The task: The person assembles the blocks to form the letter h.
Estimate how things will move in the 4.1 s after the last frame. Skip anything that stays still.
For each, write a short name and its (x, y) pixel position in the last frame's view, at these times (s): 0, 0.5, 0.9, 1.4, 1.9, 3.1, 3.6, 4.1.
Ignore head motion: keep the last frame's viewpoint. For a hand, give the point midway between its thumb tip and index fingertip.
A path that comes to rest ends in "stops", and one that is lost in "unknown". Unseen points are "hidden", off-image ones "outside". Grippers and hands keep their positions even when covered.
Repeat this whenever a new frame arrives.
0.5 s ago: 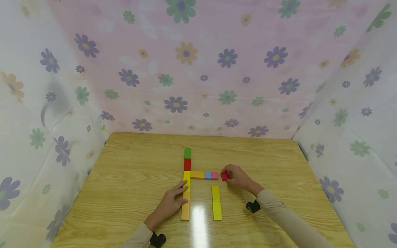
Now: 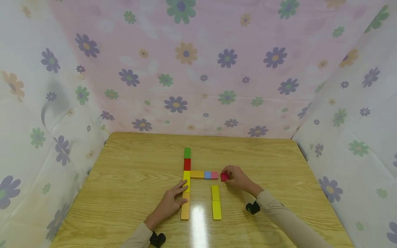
small magenta cube block: (224, 177) (223, 177) (222, 177) (219, 178) (217, 179) (215, 181) stops
right hand: (226, 179) (226, 179) (224, 179) (222, 181) (219, 181) (217, 184) (217, 189) (216, 201)

